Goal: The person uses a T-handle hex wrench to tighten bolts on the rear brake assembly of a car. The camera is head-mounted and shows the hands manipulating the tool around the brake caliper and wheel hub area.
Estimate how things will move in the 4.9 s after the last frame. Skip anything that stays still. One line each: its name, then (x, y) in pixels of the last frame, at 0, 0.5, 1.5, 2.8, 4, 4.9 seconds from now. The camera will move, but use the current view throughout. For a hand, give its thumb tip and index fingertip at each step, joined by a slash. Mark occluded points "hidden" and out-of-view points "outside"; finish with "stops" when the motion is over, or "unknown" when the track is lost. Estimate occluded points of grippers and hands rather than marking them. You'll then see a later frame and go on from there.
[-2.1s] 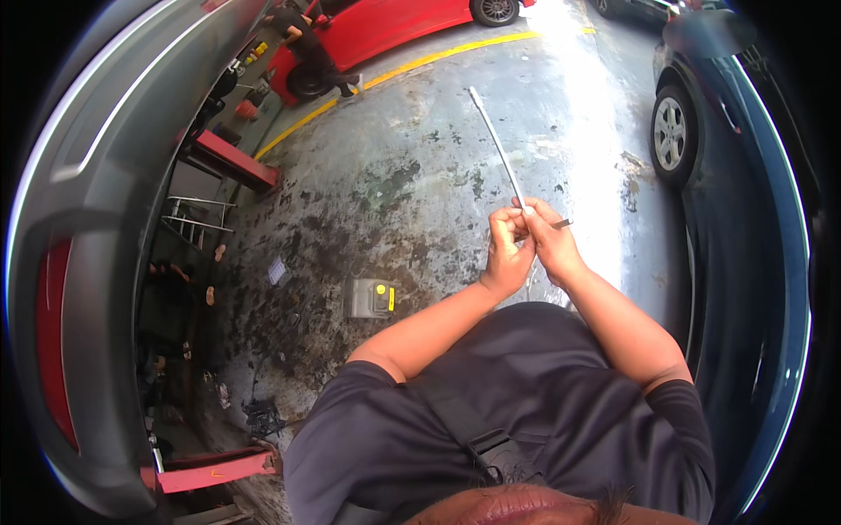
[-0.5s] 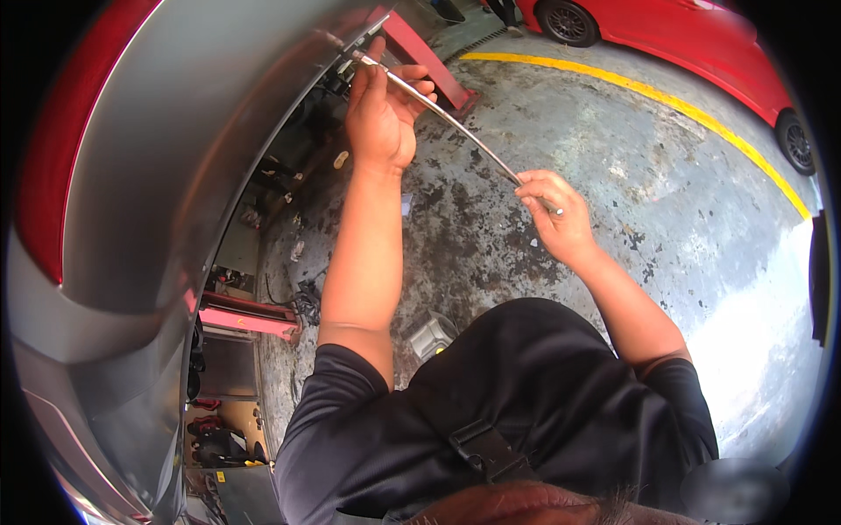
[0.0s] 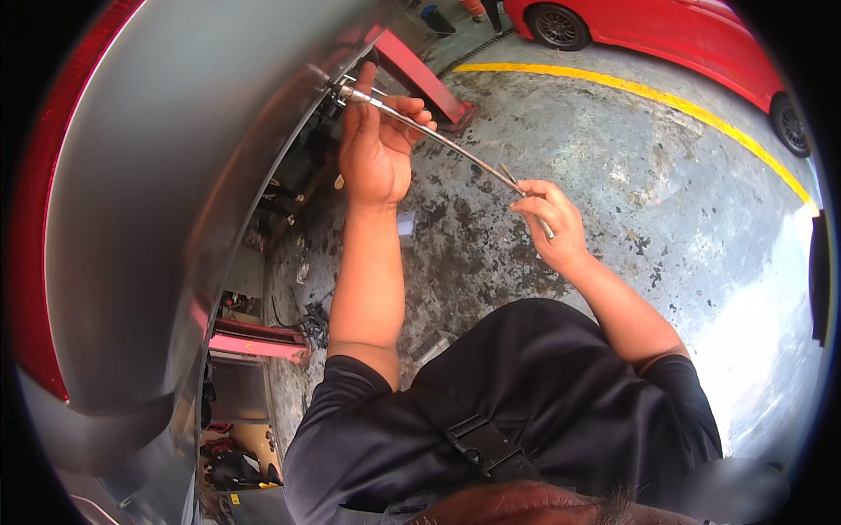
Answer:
metal T-handle socket wrench: (442, 139) (439, 146) (436, 148) (434, 146) (431, 150) (424, 157)
left hand: (355, 104)/(369, 68) (348, 109)/(378, 65) (408, 126)/(422, 122) (372, 104)/(391, 102) (354, 98)/(380, 92) (390, 137)/(422, 105)
right hand: (525, 211)/(518, 205) (524, 214)/(530, 177) (509, 223)/(503, 200) (491, 211)/(484, 202) (474, 237)/(489, 239) (496, 207)/(493, 243)

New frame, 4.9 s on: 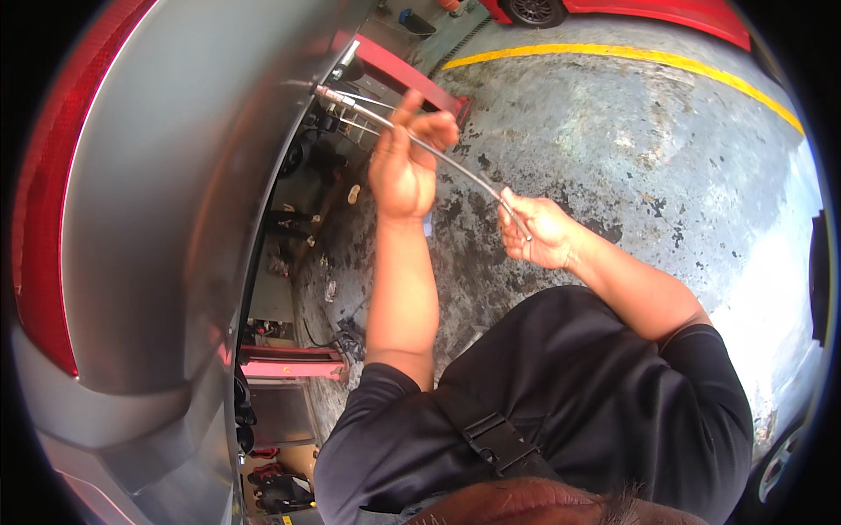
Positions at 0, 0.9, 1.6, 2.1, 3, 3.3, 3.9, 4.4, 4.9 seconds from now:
left hand: (389, 130)/(413, 96) (446, 119)/(441, 132) (419, 137)/(435, 126) (425, 134)/(416, 147) (420, 145)/(434, 129) (428, 140)/(431, 137) (426, 142)/(430, 139) (421, 139)/(423, 142) (414, 138)/(424, 139)
right hand: (506, 185)/(509, 220) (507, 197)/(498, 202) (509, 178)/(510, 220) (512, 219)/(523, 160) (505, 181)/(501, 210) (519, 214)/(520, 180) (509, 163)/(494, 207) (506, 209)/(513, 162) (508, 167)/(496, 213)

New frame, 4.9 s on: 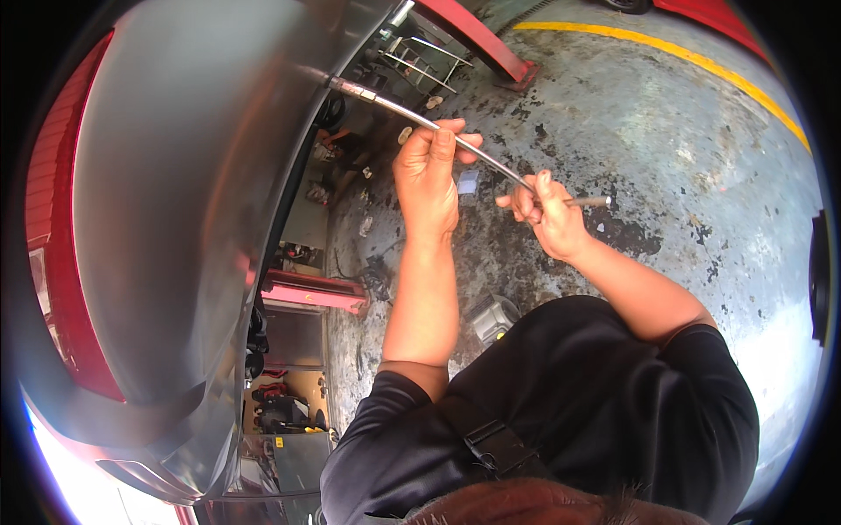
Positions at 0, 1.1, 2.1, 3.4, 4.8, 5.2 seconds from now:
metal T-handle socket wrench: (447, 135) (447, 118) (449, 123) (433, 138) (505, 128) (513, 46)
left hand: (445, 128)/(458, 127) (442, 110)/(452, 111) (448, 116)/(454, 117) (439, 125)/(437, 130) (478, 100)/(483, 90) (463, 3)/outside
right hand: (546, 170)/(525, 212) (511, 188)/(520, 190) (504, 212)/(543, 208) (496, 246)/(534, 222) (561, 203)/(560, 169) (572, 118)/(566, 85)

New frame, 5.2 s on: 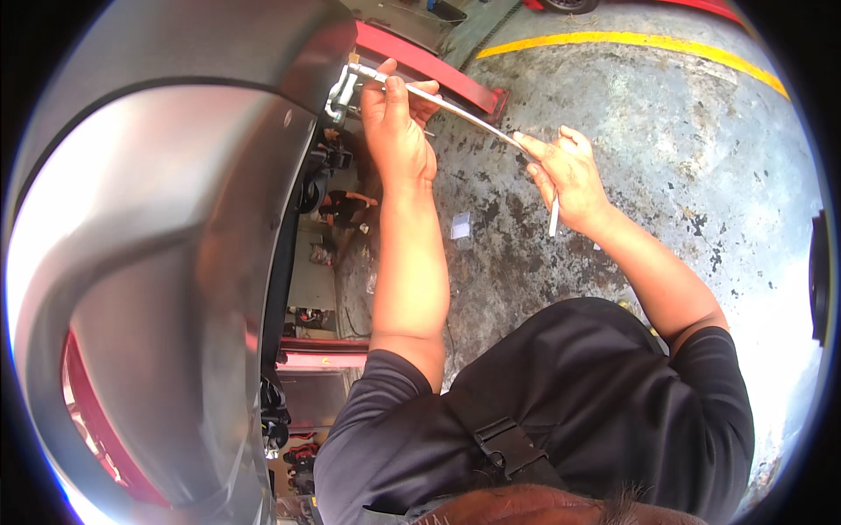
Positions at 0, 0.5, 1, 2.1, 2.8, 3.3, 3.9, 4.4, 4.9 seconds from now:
metal T-handle socket wrench: (453, 109) (433, 100) (433, 107) (435, 115) (440, 131) (449, 137) (451, 128) stops
left hand: (390, 76)/(395, 66) (376, 79)/(377, 60) (379, 89)/(377, 72) (382, 99)/(379, 71) (417, 119)/(428, 91) (470, 121)/(466, 124) (466, 111)/(459, 125) (481, 121)/(479, 119) (475, 120)/(470, 119)
right hand: (531, 168)/(517, 136) (531, 153)/(499, 124) (531, 148)/(500, 119) (530, 172)/(504, 138) (519, 148)/(495, 169) (553, 117)/(527, 147) (541, 162)/(526, 175) (551, 123)/(525, 153) (550, 132)/(539, 157)

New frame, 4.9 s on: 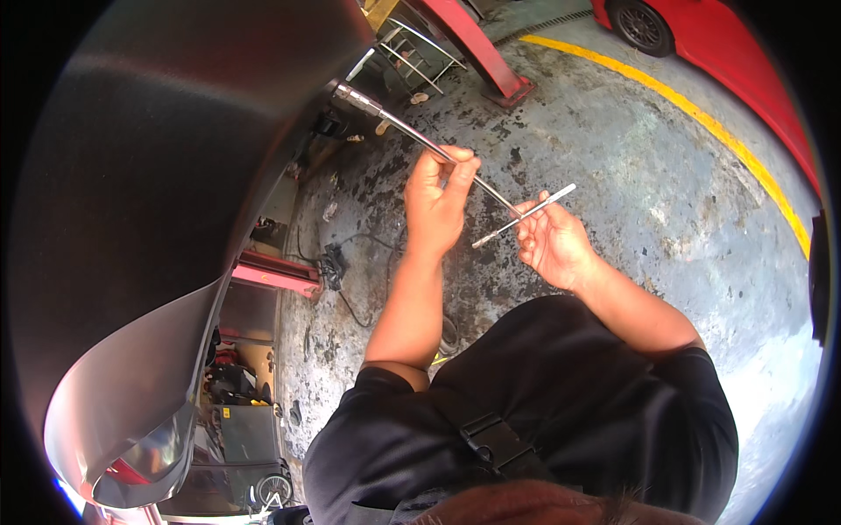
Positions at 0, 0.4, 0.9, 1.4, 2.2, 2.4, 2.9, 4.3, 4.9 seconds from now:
metal T-handle socket wrench: (442, 154) (439, 153) (440, 157) (439, 158) (434, 163) (433, 163) (446, 156) (450, 144) (466, 152)
left hand: (468, 161)/(464, 154) (456, 164)/(459, 158) (455, 160)/(445, 156) (475, 189)/(487, 182) (458, 172)/(446, 176) (436, 176)/(447, 152) (465, 162)/(475, 165) (460, 150)/(470, 151) (464, 148)/(479, 149)
right hand: (543, 190)/(518, 211) (567, 186)/(540, 193) (415, 161)/(439, 145) (395, 140)/(424, 139) (364, 125)/(383, 129) (359, 122)/(381, 135) (382, 131)/(404, 123) (545, 203)/(507, 228) (511, 232)/(526, 209)

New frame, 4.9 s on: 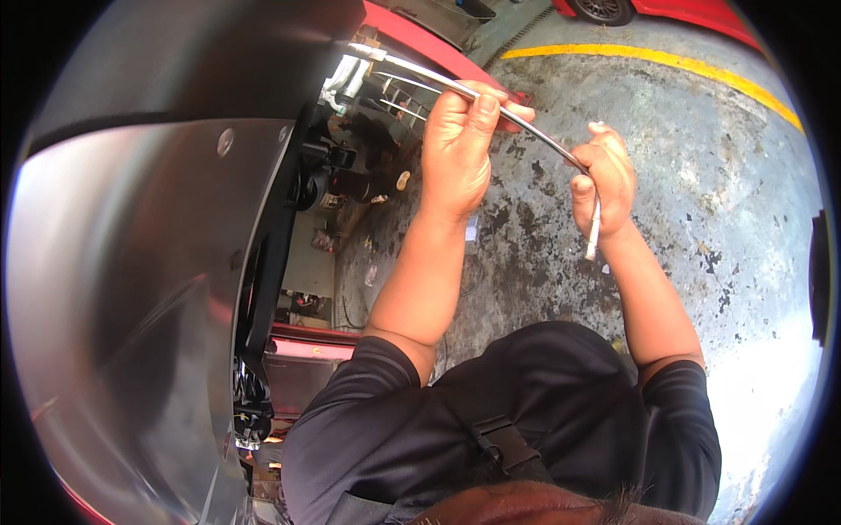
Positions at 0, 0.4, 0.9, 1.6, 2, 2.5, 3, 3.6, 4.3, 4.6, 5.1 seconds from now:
metal T-handle socket wrench: (489, 104) (502, 109) (478, 116) (466, 99) (464, 101) (467, 110) (470, 110) (566, 183) (537, 70) (501, 55) (400, 32)
left hand: (485, 93)/(501, 95) (489, 87)/(504, 94) (472, 98)/(483, 106) (469, 83)/(479, 88) (472, 84)/(483, 90) (467, 90)/(477, 98) (472, 89)/(480, 98) (598, 178)/(596, 173) (508, 53)/(518, 53) (481, 33)/(485, 33) (378, 21)/(365, 33)
right hand: (568, 175)/(573, 158) (595, 189)/(595, 139) (569, 144)/(536, 179) (546, 143)/(530, 117) (537, 156)/(532, 123) (533, 182)/(540, 149) (542, 168)/(548, 163) (615, 223)/(617, 202) (598, 89)/(597, 89) (545, 62)/(539, 62) (430, 23)/(419, 33)

